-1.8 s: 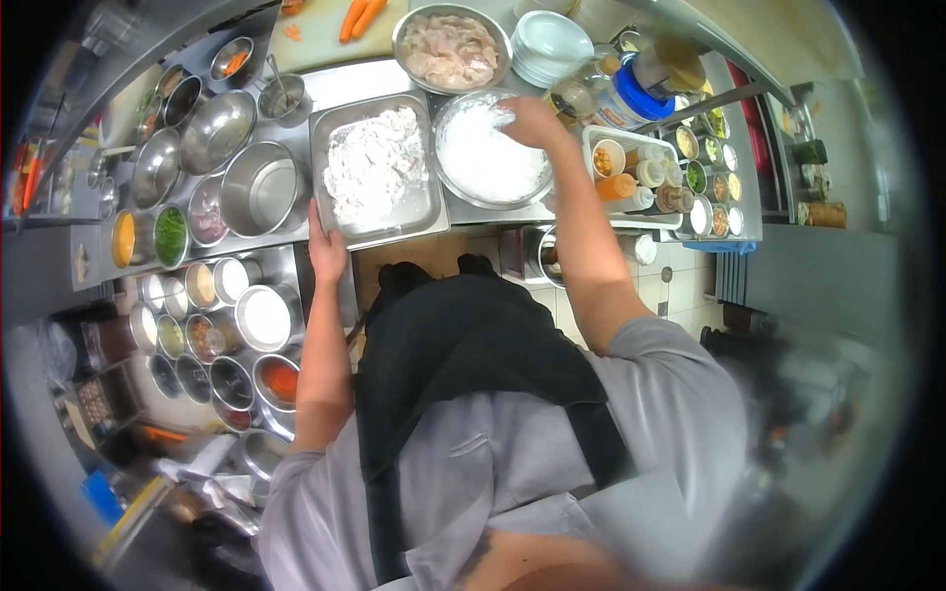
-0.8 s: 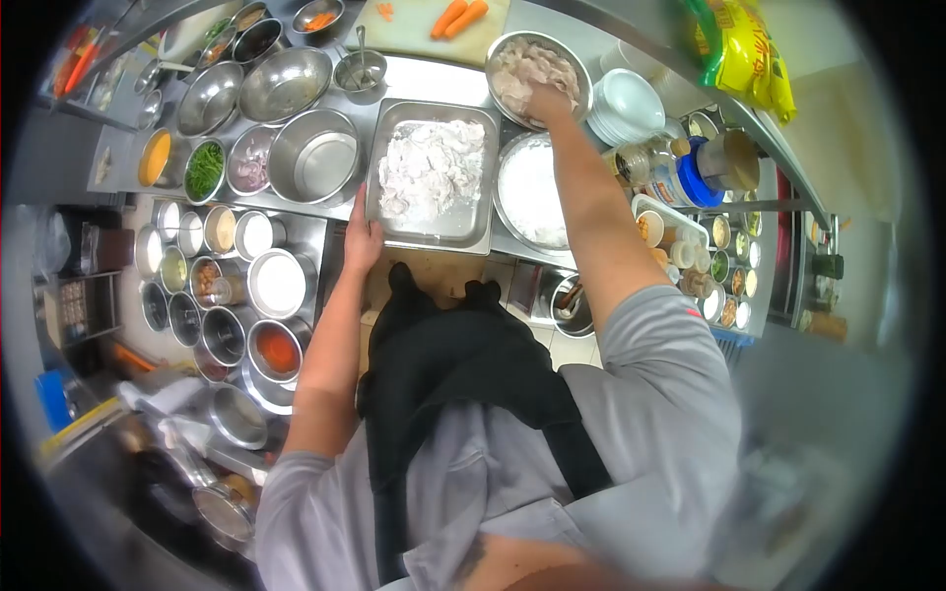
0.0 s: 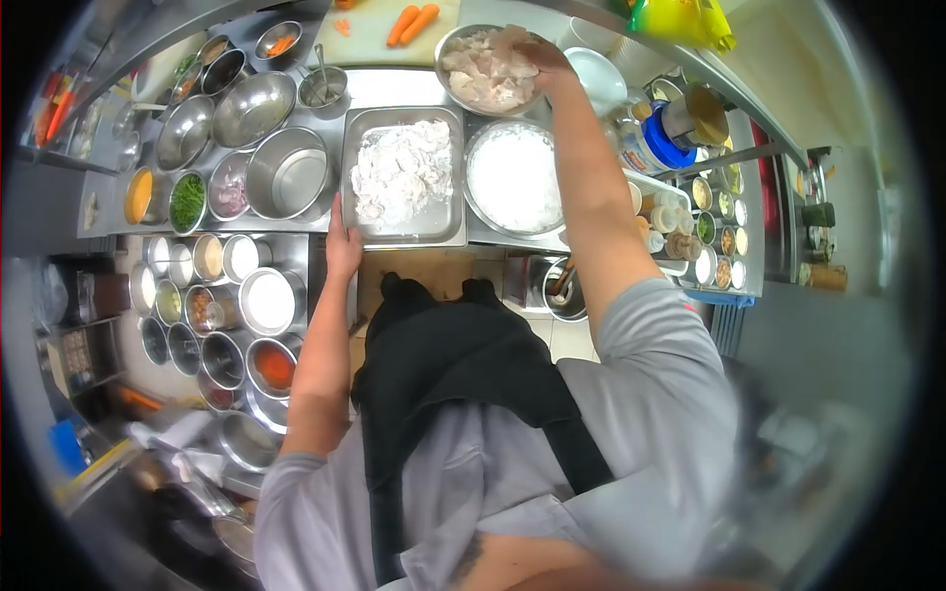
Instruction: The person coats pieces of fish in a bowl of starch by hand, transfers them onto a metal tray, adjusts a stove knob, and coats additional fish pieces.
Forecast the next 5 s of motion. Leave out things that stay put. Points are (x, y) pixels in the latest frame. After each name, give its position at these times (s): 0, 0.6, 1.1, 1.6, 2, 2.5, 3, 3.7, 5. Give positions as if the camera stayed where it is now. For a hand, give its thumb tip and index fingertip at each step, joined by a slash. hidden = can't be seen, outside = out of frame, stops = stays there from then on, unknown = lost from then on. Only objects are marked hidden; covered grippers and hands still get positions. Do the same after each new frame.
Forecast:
handful of fish pieces: (511, 52) (522, 185) (510, 186) (513, 190) (514, 189) (514, 191) (511, 188) (507, 172) (513, 173)
right hand: (511, 46)/(510, 37) (532, 177)/(531, 141) (511, 185)/(507, 153) (530, 161)/(524, 138) (513, 172)/(514, 138) (526, 174)/(514, 145) (524, 211)/(517, 167) (494, 187)/(514, 140) (492, 179)/(501, 140)

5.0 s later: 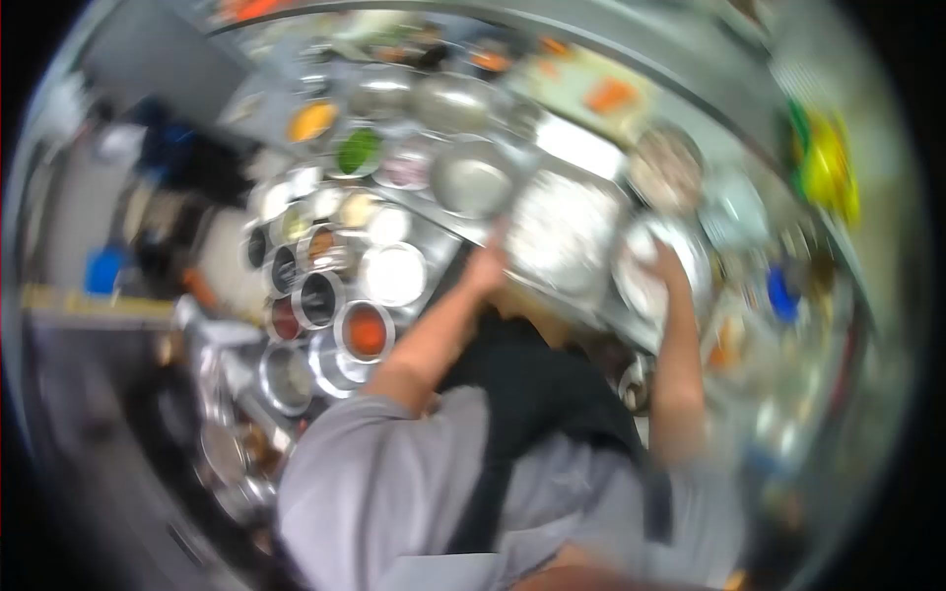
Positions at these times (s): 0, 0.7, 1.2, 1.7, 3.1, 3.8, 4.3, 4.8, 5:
right hand: (632, 263)/(651, 233) (643, 284)/(657, 243) (672, 266)/(686, 245) (645, 279)/(657, 249) (649, 299)/(656, 257) (662, 291)/(668, 267) (657, 263)/(665, 238) (660, 251)/(669, 228) (648, 255)/(655, 230)

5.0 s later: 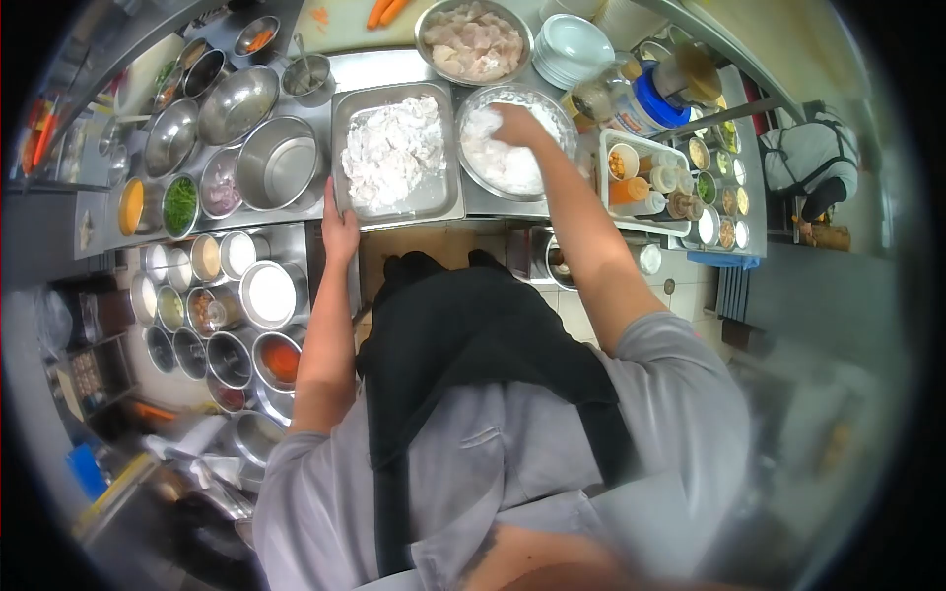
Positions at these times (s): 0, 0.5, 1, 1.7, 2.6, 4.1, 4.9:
handful of fish pieces: (495, 140) (499, 140) (512, 141) (510, 142) (469, 109) (502, 132) (478, 108)
right hand: (495, 134)/(492, 106) (503, 129)/(507, 106) (524, 138)/(527, 116) (525, 138)/(522, 116) (466, 106)/(463, 90) (507, 140)/(494, 113) (477, 128)/(475, 95)

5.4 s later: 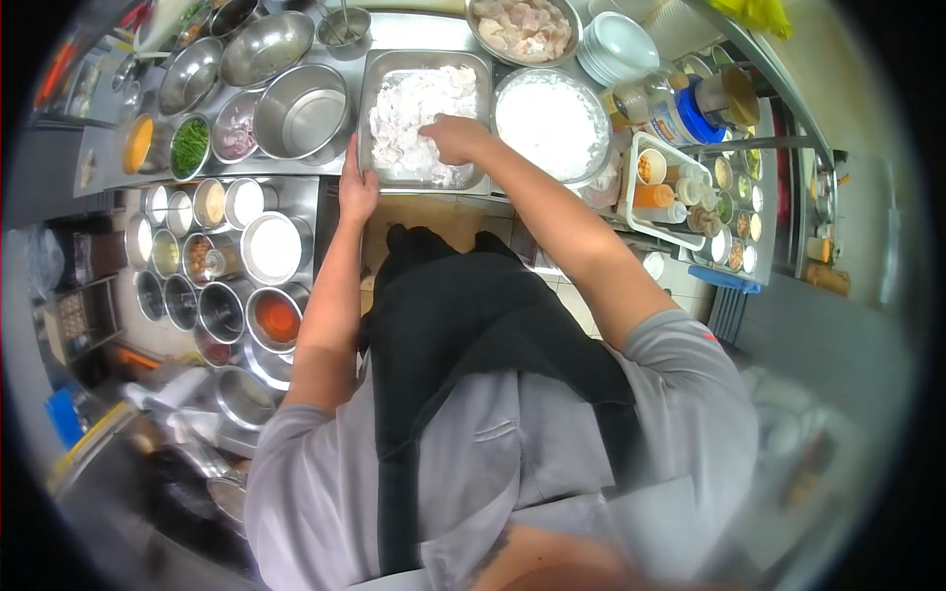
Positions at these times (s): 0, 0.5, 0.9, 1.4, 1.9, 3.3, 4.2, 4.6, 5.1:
handful of fish pieces: (427, 145) (521, 137) (514, 129) (532, 114) (510, 133) (539, 113) (552, 99) (483, 97) hidden
right hand: (449, 149)/(421, 135) (541, 146)/(527, 126) (526, 141)/(512, 111) (538, 128)/(527, 104) (524, 137)/(505, 118) (538, 113)/(542, 102) (555, 113)/(563, 88) (483, 111)/(479, 84) (551, 151)/(545, 134)

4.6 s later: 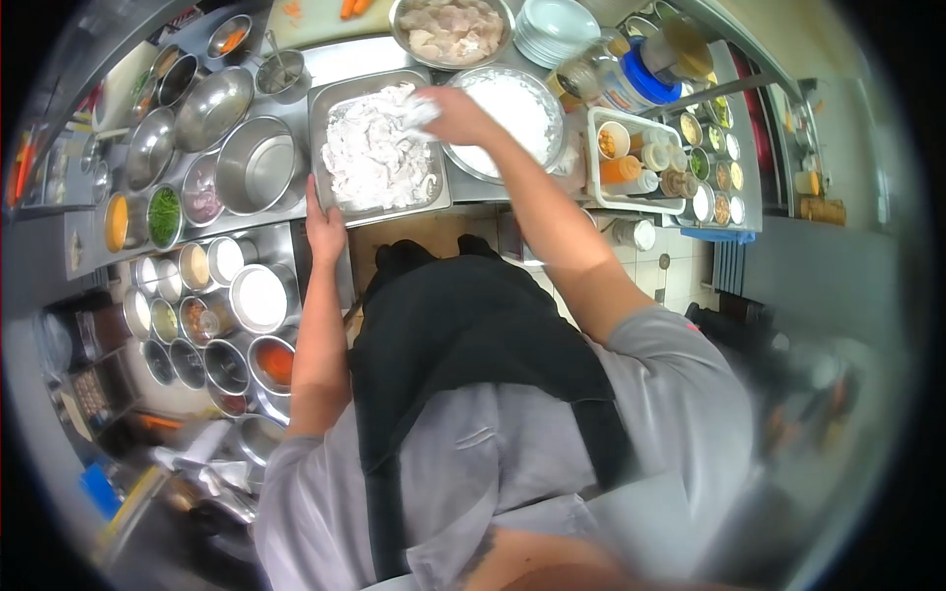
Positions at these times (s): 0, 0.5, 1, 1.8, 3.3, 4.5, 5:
left hand: (331, 210)/(312, 178) (329, 210)/(309, 178) (329, 209)/(310, 178) (329, 209)/(310, 178) (330, 212)/(311, 178) (437, 47)/(422, 31) (412, 34)/(391, 13)
right hand: (421, 127)/(412, 102) (505, 148)/(495, 132) (520, 120)/(519, 96) (510, 117)/(498, 101) (444, 60)/(440, 20) (443, 43)/(450, 21) (455, 59)/(449, 24)

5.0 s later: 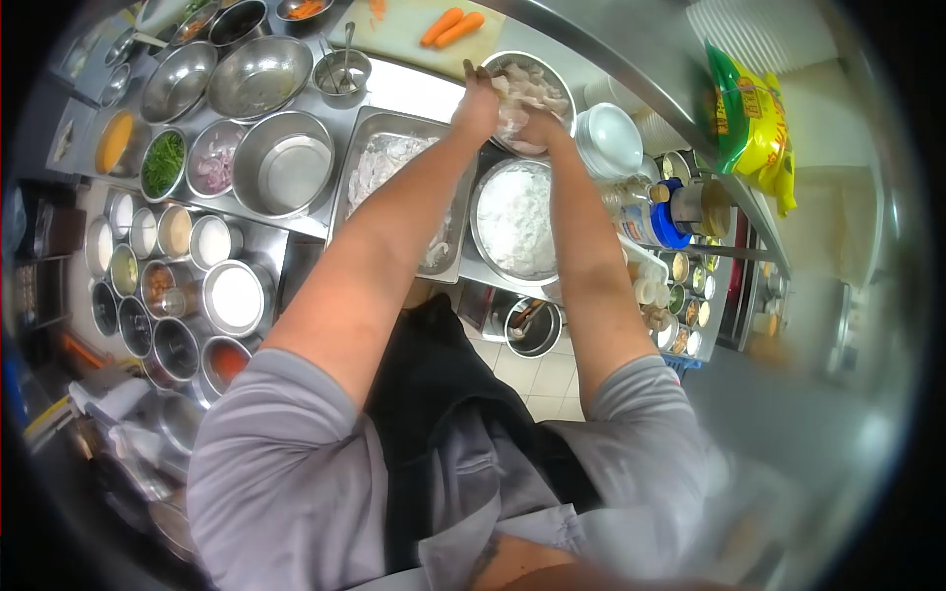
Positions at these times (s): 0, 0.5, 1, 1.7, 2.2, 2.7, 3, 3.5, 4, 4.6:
handful of raw fish pieces: (517, 118) (517, 107) (532, 120) (522, 140) hidden hidden hidden hidden hidden hidden
left hand: (490, 103)/(479, 71) (492, 99)/(481, 84) (493, 115)/(463, 82) (339, 433)/(339, 432) (280, 471)/(277, 468) (266, 466)/(267, 465) stops
right hand: (510, 138)/(518, 100) (504, 121)/(517, 99) (534, 113)/(527, 96) (570, 211)/(565, 186) (537, 238)/(539, 219) (548, 238)/(555, 222) (529, 225)/(539, 212) (511, 239)/(525, 232) (527, 221)/(541, 206) (538, 214)/(542, 207)

